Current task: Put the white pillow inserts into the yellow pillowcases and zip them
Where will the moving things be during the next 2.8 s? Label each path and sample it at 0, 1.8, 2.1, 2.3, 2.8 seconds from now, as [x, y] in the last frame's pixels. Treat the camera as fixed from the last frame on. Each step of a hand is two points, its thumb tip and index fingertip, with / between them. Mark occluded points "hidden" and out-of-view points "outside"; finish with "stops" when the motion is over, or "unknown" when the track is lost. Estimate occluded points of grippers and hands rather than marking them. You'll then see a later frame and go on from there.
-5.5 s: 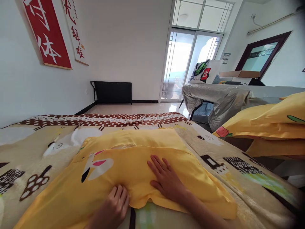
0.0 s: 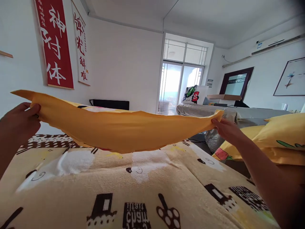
pillow in yellow rabbit-print pillowcase: [126, 129] [131, 199] stops
right hand: [211, 119]/[208, 123] [151, 158]/[147, 151] [138, 153]/[137, 157] [154, 155]/[152, 156] [165, 150]/[166, 147]

